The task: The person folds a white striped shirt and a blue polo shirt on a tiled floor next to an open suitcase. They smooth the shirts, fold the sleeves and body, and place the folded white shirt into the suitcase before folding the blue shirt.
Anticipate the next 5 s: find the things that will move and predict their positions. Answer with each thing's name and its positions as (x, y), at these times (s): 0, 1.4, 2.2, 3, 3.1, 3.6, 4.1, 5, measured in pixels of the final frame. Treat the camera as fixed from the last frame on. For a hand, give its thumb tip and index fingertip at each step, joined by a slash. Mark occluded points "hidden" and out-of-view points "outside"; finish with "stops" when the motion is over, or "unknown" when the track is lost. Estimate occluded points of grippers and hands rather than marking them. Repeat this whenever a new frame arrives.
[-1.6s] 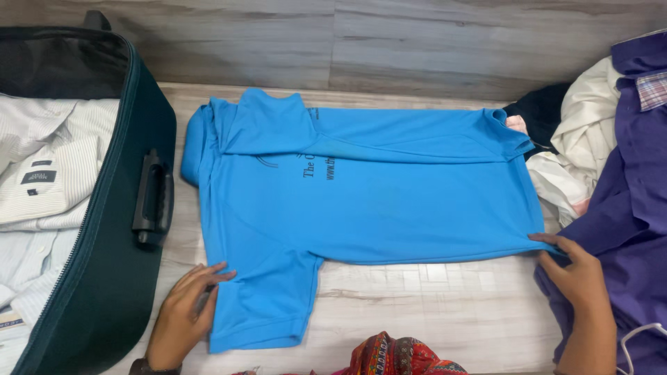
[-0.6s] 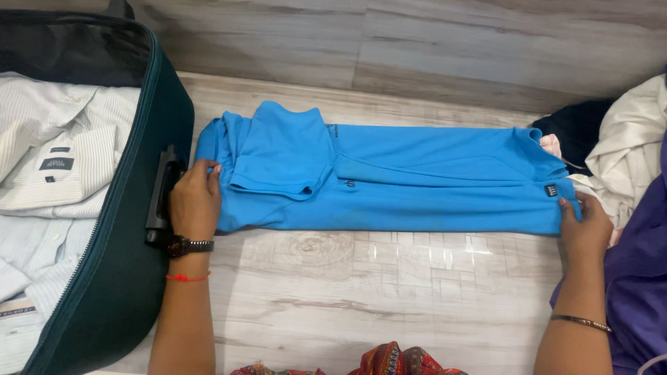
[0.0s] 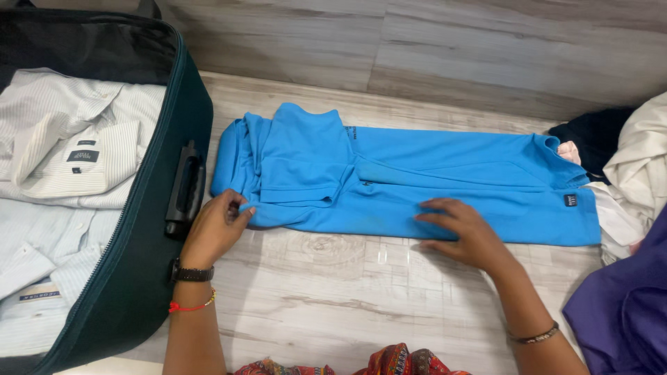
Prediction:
blue polo shirt: (401, 183) (398, 191) (398, 191) (403, 191) (401, 190) (401, 190) (392, 190) (377, 230)
left hand: (256, 210)/(243, 204) (280, 204)/(274, 213) (279, 184)/(270, 175) (287, 176)/(282, 163) (285, 174)/(281, 162) (274, 153)/(261, 155) (276, 139)/(263, 132) (260, 181)/(231, 178)
right hand: (427, 246)/(423, 223) (329, 128)/(341, 123) (340, 171)/(323, 148) (343, 175)/(344, 169) (344, 171)/(345, 166) (343, 162)/(353, 156) (361, 173)/(363, 150) (545, 191)/(568, 186)

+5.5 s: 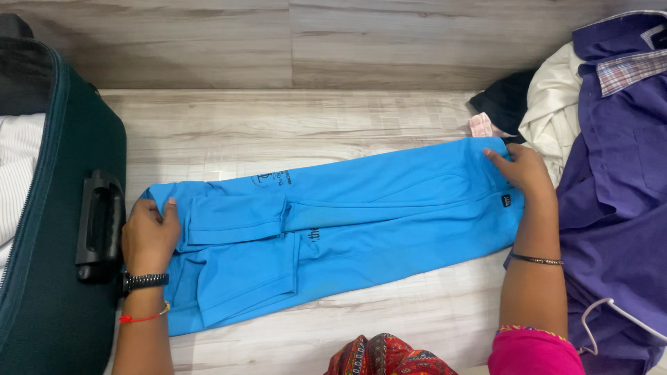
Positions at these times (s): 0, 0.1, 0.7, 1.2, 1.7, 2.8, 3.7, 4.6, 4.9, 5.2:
blue polo shirt: (328, 231) (328, 232) (333, 218) (339, 217) (322, 216) (310, 229) (304, 235) (270, 248) (269, 249) (264, 248)
left hand: (175, 202)/(160, 214) (185, 203)/(167, 225) (158, 187)/(145, 181) (167, 191)/(143, 175) (252, 222)/(234, 186) (224, 240)/(214, 208) (220, 222)/(254, 214) (201, 292)/(159, 265) (198, 292)/(168, 275) (178, 301)/(153, 282)
right hand: (489, 152)/(503, 153) (485, 157)/(501, 153) (493, 130)/(503, 139) (494, 143)/(508, 135) (520, 162)/(533, 165) (472, 164)/(483, 185) (360, 180)/(364, 159) (240, 191)/(242, 180) (198, 185)/(198, 178) (181, 175)/(180, 172)

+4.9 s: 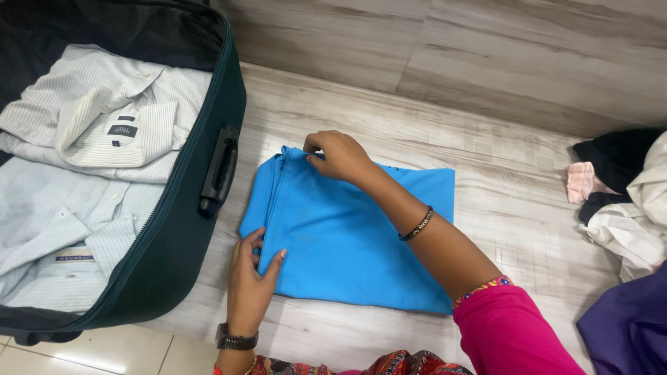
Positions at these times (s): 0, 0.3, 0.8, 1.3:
blue polo shirt: (352, 234) (347, 232) (358, 241) (372, 234)
left hand: (284, 253)/(261, 231) (266, 256)/(248, 233) (285, 259)/(268, 245) (313, 258)/(314, 232)
right hand: (306, 159)/(306, 153) (292, 146)/(290, 144) (318, 179)/(316, 159) (407, 153)/(394, 132)

